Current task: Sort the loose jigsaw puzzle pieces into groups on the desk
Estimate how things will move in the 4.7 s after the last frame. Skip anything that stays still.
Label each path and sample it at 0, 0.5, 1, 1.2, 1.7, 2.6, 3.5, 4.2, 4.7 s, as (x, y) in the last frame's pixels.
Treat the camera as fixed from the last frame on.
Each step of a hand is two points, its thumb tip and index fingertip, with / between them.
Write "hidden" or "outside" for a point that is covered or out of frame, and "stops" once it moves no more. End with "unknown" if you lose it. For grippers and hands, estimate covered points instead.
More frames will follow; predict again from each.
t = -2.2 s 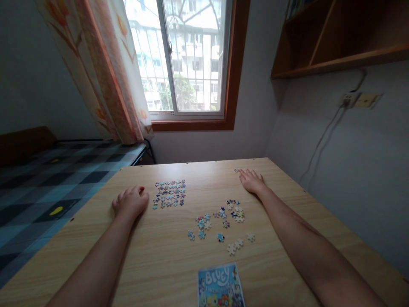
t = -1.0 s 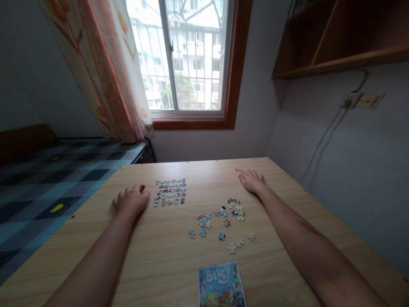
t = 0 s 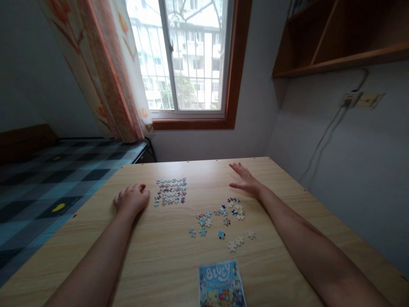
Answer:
dark blue patterned jigsaw piece: (230, 200) (231, 197) (246, 178) (246, 178) (247, 174) (245, 170) (243, 169) hidden hidden
right hand: (230, 185)/(230, 165) (229, 192)/(225, 171) (253, 173)/(252, 163) (256, 174)/(251, 172) (250, 175)/(248, 174) (246, 173)/(246, 172) (243, 174)/(244, 170) unknown

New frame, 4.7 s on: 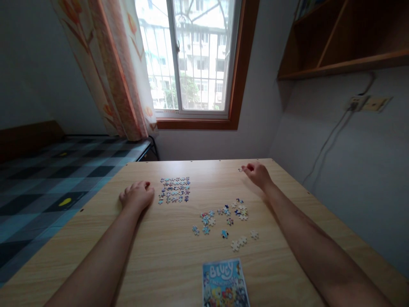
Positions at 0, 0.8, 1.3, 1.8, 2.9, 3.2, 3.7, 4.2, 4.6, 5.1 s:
navy and white jigsaw piece: (238, 200) (248, 181) (253, 172) (250, 170) stops
pale multicolored jigsaw piece: (235, 205) (235, 205) (235, 205) (235, 205) (235, 205) (235, 205) (235, 205) (233, 202) (231, 198) (231, 181)
right hand: (242, 170)/(246, 173) (250, 184)/(249, 182) (255, 176)/(253, 173) (252, 175)/(251, 170) (252, 175)/(251, 170) (252, 174)/(252, 169) (244, 175)/(244, 174) (236, 205)/(233, 201) (234, 198)/(231, 198) (234, 183)/(235, 183)

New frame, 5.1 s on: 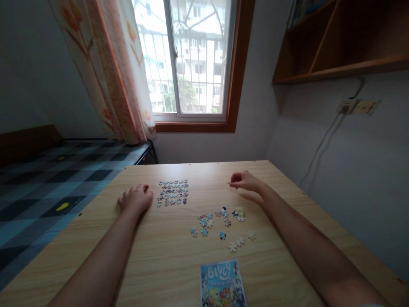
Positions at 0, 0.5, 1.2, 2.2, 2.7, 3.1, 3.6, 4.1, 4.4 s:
pale multicolored jigsaw piece: (229, 183) (254, 176) (253, 173) stops
navy and light blue jigsaw piece: (224, 209) (224, 209) (224, 209) (224, 209) (224, 209) (224, 209) (224, 209) (224, 208) (228, 198)
right hand: (231, 185)/(233, 185) (256, 176)/(255, 175) (257, 177)/(255, 174) (255, 176)/(252, 172) (251, 175)/(252, 170) unknown

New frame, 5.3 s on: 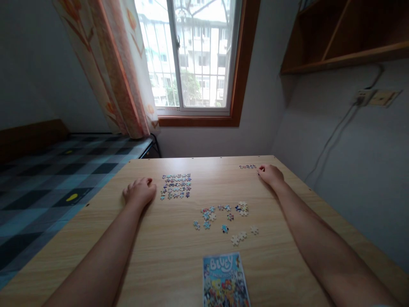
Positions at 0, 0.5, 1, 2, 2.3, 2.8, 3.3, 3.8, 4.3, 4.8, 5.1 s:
cream-backed dark blue jigsaw piece: (243, 204) (243, 204) (243, 204) (243, 204) (243, 204) (243, 204) (243, 203) (243, 183) (247, 177) stops
right hand: (258, 170)/(260, 171) (265, 173)/(264, 171) (260, 174)/(261, 173) (260, 168)/(259, 164) (260, 169)/(258, 166) (260, 166)/(259, 165) (244, 204)/(246, 199) (245, 185)/(246, 184) (249, 180)/(251, 180) (250, 172)/(248, 171) (250, 174)/(247, 174)

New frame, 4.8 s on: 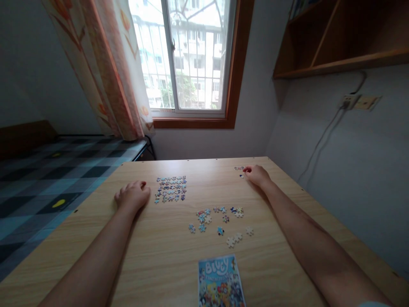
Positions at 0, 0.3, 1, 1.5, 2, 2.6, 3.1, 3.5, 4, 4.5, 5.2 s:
light blue patterned jigsaw piece: (223, 209) (223, 209) (223, 209) (223, 209) (223, 209) (223, 209) (223, 209) (223, 209) (224, 209) (223, 207) (243, 175)
left hand: (148, 187)/(143, 184) (148, 187)/(143, 184) (147, 187)/(143, 184) (148, 187)/(143, 184) (147, 187)/(143, 184) (148, 187)/(143, 184) (147, 187)/(142, 184) (152, 181)/(151, 178) (198, 212)/(185, 217) (190, 224)/(177, 227) (191, 226)/(177, 230)
right hand: (245, 173)/(244, 173) (245, 176)/(243, 175) (240, 174)/(238, 172) (240, 173)/(238, 172) (240, 174)/(238, 172) (240, 174)/(238, 172) (240, 173)/(238, 171) (224, 200)/(221, 196) (226, 214)/(222, 208) (226, 215)/(224, 209) (245, 176)/(244, 172)

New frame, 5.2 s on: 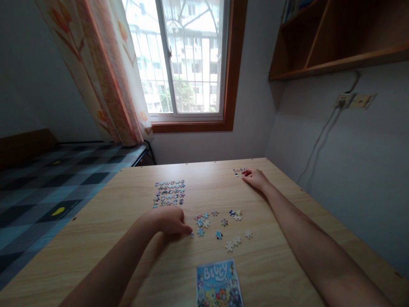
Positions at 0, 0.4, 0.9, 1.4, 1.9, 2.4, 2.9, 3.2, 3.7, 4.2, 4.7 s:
blue and lilac jigsaw piece: (191, 235) (191, 235) (191, 235) (191, 235) (191, 235) (188, 231) (187, 228) (191, 216) (198, 194) (207, 186) (250, 181)
left hand: (190, 231)/(175, 236) (187, 232)/(175, 237) (187, 232)/(176, 236) (186, 232)/(176, 236) (186, 233)/(175, 237) (182, 232)/(188, 226) (180, 235)/(186, 230) (178, 236)/(182, 235) (200, 200)/(195, 201) (206, 202)/(199, 203) (204, 225)/(184, 235)
right hand: (244, 178)/(243, 174) (246, 179)/(244, 179) (244, 177)/(241, 175) (244, 176)/(241, 174) (244, 175)/(241, 172) (245, 172)/(242, 170) (244, 172)/(240, 170) (234, 175)/(228, 173) (208, 185)/(206, 182) (209, 184)/(210, 185) (249, 180)/(250, 182)

